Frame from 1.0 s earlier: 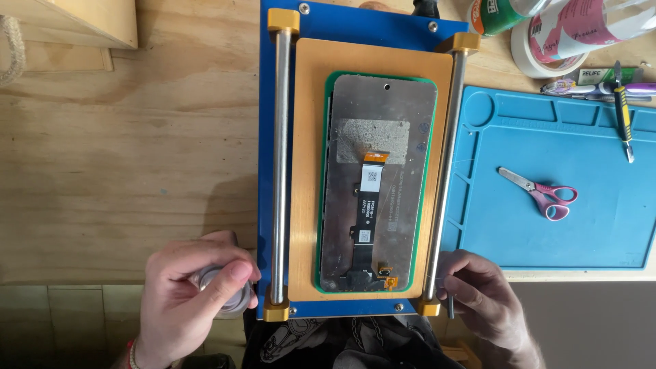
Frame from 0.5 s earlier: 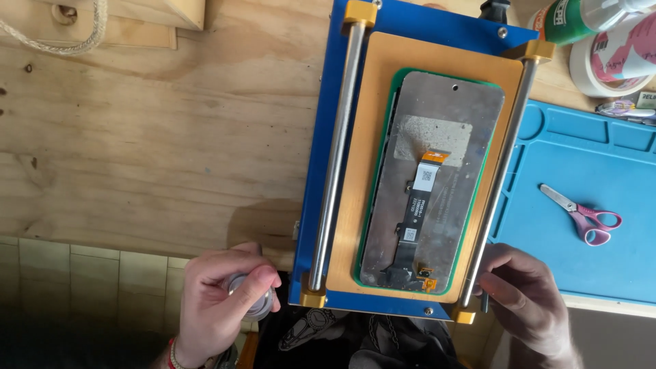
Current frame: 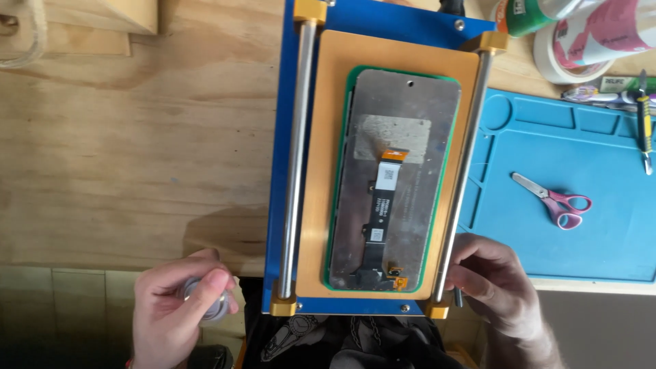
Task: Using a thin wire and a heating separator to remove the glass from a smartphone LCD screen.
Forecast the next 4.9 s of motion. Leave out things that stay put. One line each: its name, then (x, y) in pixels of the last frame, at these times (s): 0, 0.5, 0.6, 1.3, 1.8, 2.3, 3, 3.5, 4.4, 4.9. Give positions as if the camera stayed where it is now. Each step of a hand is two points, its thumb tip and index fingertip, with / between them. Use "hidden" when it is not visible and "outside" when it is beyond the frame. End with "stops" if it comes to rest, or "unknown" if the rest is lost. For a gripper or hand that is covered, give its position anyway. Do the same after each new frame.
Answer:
small round wire spool: (206, 298) (224, 279) (225, 278) (229, 274) (230, 272) (220, 288) hidden hidden hidden hidden
thin metal wire handle: (458, 296) (459, 310) (465, 322) (481, 300) (492, 284) hidden hidden (484, 281) (489, 280) (496, 274)
left hand: (225, 274)/(236, 291) (249, 259)/(259, 272) (250, 257)/(260, 269) (249, 250)/(254, 265) (251, 247)/(259, 265) (242, 263)/(256, 277) (281, 368)/outside outside/(318, 354) (317, 356)/(308, 338) (335, 342)/(317, 330)
right hand: (454, 273)/(447, 276) (457, 285)/(451, 295) (462, 306)/(458, 316) outside (516, 293)/(502, 302) (483, 261)/(475, 271) (472, 251)/(464, 255) (479, 254)/(474, 263) (486, 251)/(481, 262) (488, 242)/(482, 249)

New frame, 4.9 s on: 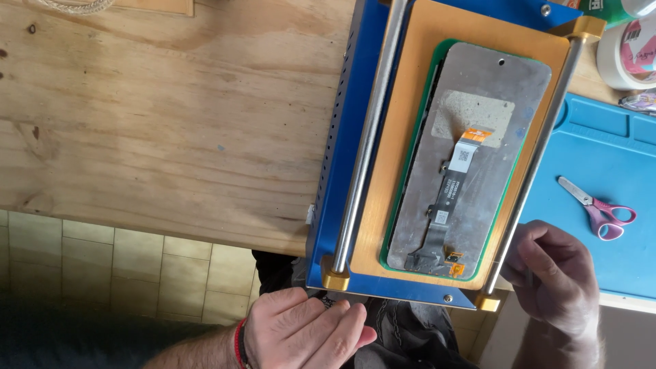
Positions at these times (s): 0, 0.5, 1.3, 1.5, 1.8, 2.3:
small round wire spool: hidden hidden hidden (246, 280) (249, 236) (244, 226)
left hand: (376, 328)/(359, 314) (373, 329)/(353, 313) (309, 305)/(308, 306) (288, 243)/(282, 251) (291, 202)/(281, 217) (285, 193)/(280, 205)
right hand: (525, 246)/(519, 252) (526, 234)/(517, 241) (539, 251)/(533, 267) (536, 255)/(529, 269) (535, 255)/(527, 269) (539, 263)/(528, 273)

